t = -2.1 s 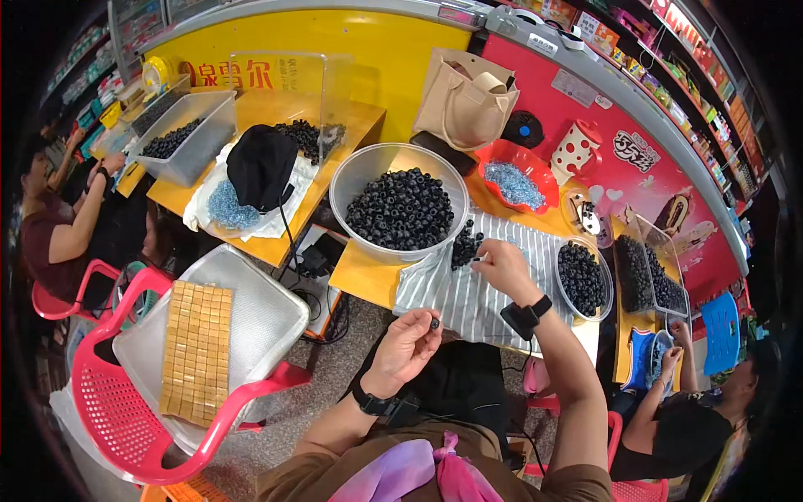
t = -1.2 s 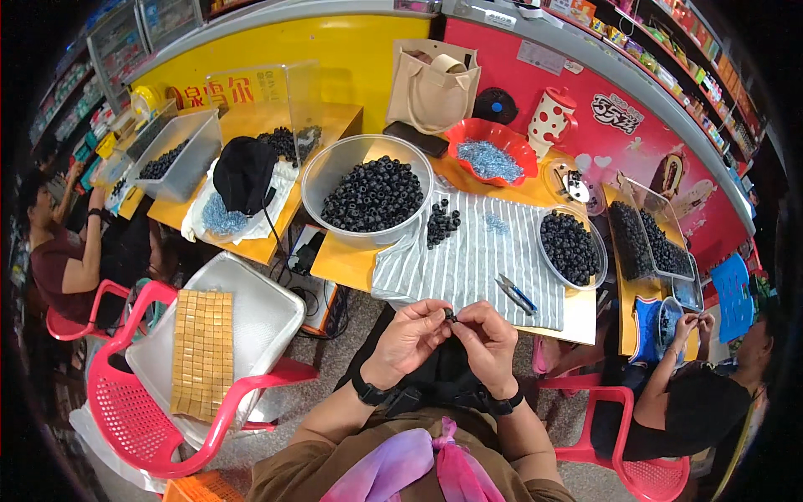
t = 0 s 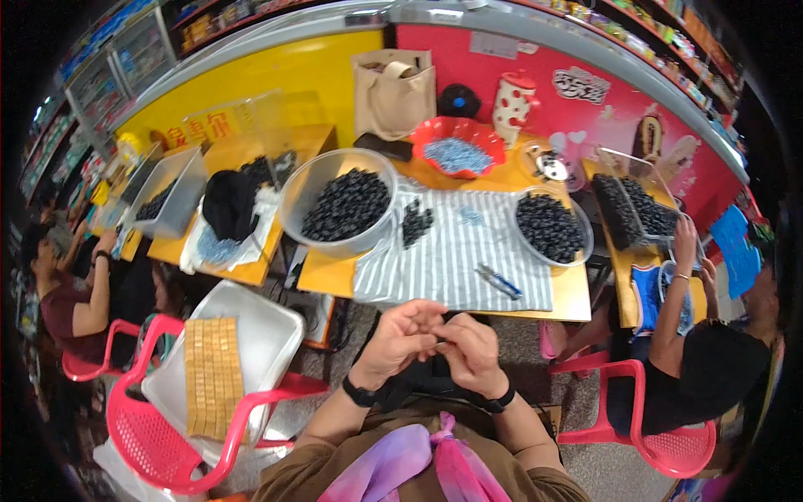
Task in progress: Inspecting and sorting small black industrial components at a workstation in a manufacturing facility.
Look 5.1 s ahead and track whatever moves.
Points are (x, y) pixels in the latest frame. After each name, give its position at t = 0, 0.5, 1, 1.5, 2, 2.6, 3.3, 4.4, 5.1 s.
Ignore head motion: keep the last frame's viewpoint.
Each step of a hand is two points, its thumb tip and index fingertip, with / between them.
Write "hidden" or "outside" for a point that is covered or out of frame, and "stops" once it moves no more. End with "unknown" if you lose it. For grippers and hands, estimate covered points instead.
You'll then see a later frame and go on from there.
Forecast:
blue-handled snips: (499, 282) (499, 282) (499, 282) (499, 282) (499, 282) (499, 282) (485, 268) (446, 276) (448, 274)
small black component: (439, 339) (508, 271) (548, 225) hidden hidden hidden hidden hidden hidden
small black component: hidden hidden hidden hidden (441, 242) (427, 294) hidden (424, 260) (431, 264)
left hand: (435, 337)/(443, 307) (437, 342)/(449, 318) (428, 313)/(439, 305) (399, 307)/(410, 300) (401, 305)/(412, 299) (422, 292)/(429, 285) (420, 260)/(422, 255) (418, 256)/(421, 255) (428, 262)/(427, 260)
right hand: (442, 340)/(439, 325) (446, 350)/(434, 328) (550, 235)/(551, 221) (449, 221)/(437, 215) (445, 247)/(441, 237) (434, 294)/(426, 285) (486, 271)/(485, 268) (440, 282)/(443, 284) (438, 277)/(442, 284)

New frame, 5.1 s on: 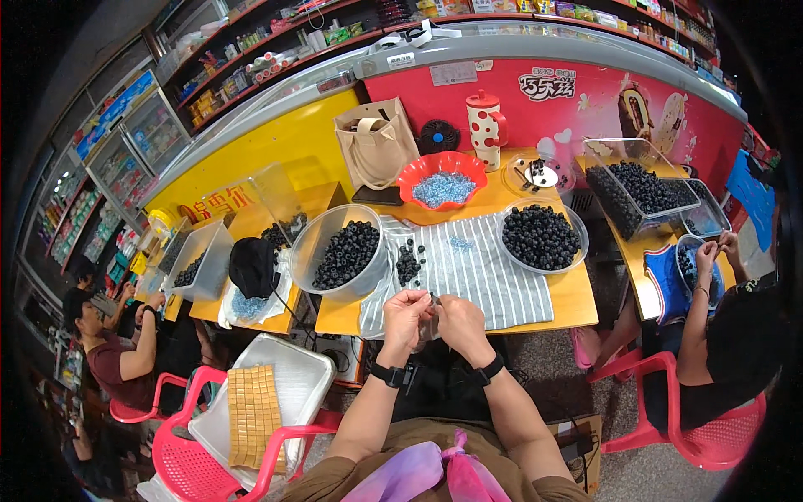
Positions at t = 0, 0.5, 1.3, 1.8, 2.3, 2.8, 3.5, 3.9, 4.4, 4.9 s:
blue-handled snips: (438, 302) (458, 291) (474, 297) stops
small black component: (430, 296) (429, 301) (427, 310) (430, 333) (427, 338) (423, 349) (410, 332) (409, 332) (416, 338) (423, 348)
left hand: (427, 295)/(427, 292) (420, 296)/(420, 295) (422, 312)/(427, 304) (425, 333)/(431, 326) (422, 338)/(430, 330) (417, 350)/(423, 344) (403, 336)/(411, 326) (401, 335)/(407, 326) (408, 341)/(417, 331) (417, 350)/(423, 338)
right hand: (437, 307)/(444, 313) (472, 298)/(473, 294) (457, 271)/(456, 268) (437, 334)/(435, 331) (432, 343)/(431, 341) (434, 340)/(435, 338) (446, 282)/(453, 278) (442, 302)/(444, 290) (427, 339)/(427, 336) (431, 354)/(430, 350)

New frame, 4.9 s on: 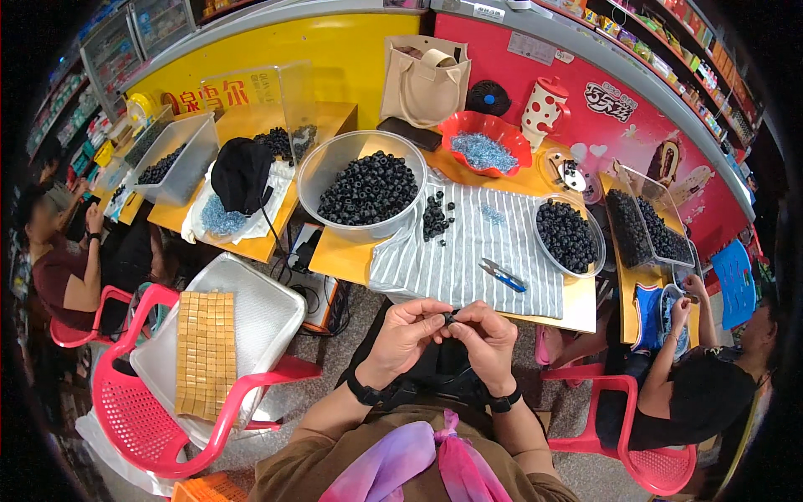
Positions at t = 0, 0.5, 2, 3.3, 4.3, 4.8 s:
left hand: (440, 318)/(449, 306) (441, 321)/(450, 308) (473, 356)/(495, 322) (426, 306)/(435, 297) (432, 300)/(437, 291) (425, 298)/(433, 293)
right hand: (454, 326)/(456, 322) (454, 327)/(460, 323) (473, 358)/(473, 344) (473, 240)/(465, 231) (453, 297)/(455, 287) (509, 228)/(505, 227)

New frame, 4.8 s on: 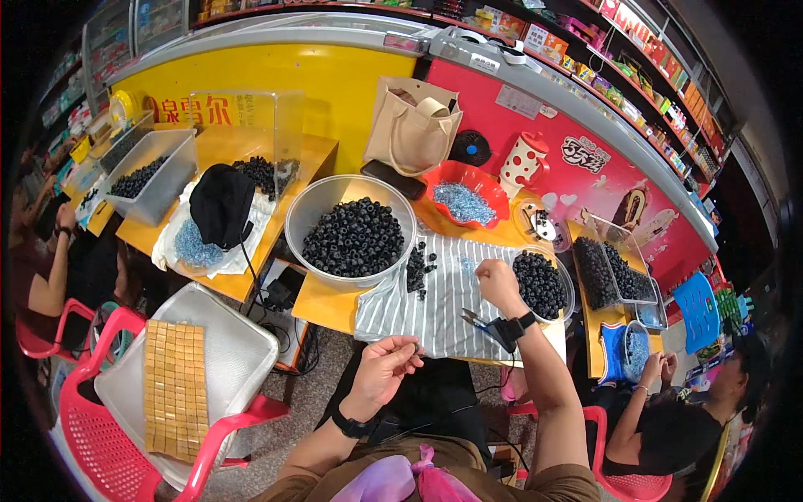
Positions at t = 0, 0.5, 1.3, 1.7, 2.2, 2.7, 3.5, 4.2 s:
small black component: (417, 348) (413, 345) (428, 352) (427, 352) (423, 350) (421, 350) (423, 347) (402, 337)
left hand: (409, 346)/(417, 341) (406, 346)/(414, 337) (421, 355)/(430, 341) (419, 354)/(426, 343) (416, 349)/(425, 342) (410, 348)/(420, 341) (415, 346)/(423, 339) (393, 337)/(401, 329)
right hand: (484, 277)/(480, 275) (471, 302)/(471, 296) (458, 309)/(455, 306) (455, 311)/(451, 310) (451, 312)/(453, 308) (450, 331)/(447, 329) (434, 346)/(433, 345) (427, 303)/(437, 298)

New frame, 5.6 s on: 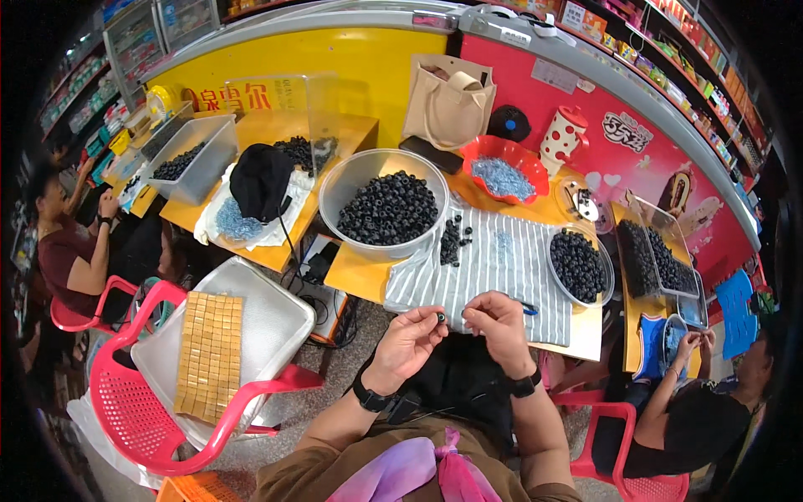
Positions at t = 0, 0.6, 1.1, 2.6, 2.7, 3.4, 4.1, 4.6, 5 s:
small black component: (440, 318) (459, 334) (460, 336) (462, 357) (464, 357) (579, 277) hidden hidden hidden
left hand: (431, 316)/(442, 309) (447, 332)/(457, 323) (449, 335)/(458, 326) (456, 354)/(469, 323) (457, 354)/(470, 322) (450, 331)/(462, 318) (434, 324)/(446, 315) (439, 324)/(451, 315) (448, 325)/(458, 317)
right hand: (466, 313)/(467, 309) (467, 336)/(470, 332) (464, 343)/(469, 337) (460, 371)/(463, 357) (462, 370)/(464, 356) (576, 285)/(583, 272) (585, 398)/(583, 365) unknown

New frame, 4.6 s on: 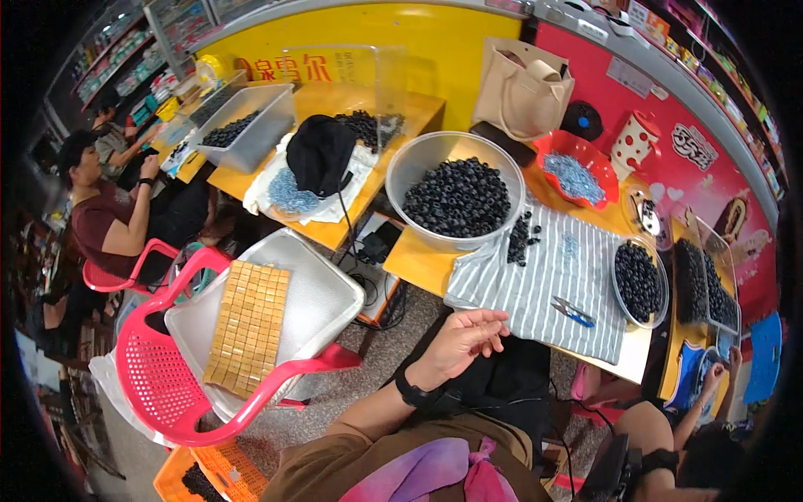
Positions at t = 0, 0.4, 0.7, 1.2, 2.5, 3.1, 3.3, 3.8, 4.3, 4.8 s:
small black component: hidden hidden hidden hidden (528, 267) (536, 270) (531, 314) (509, 327) (500, 320) (500, 319)

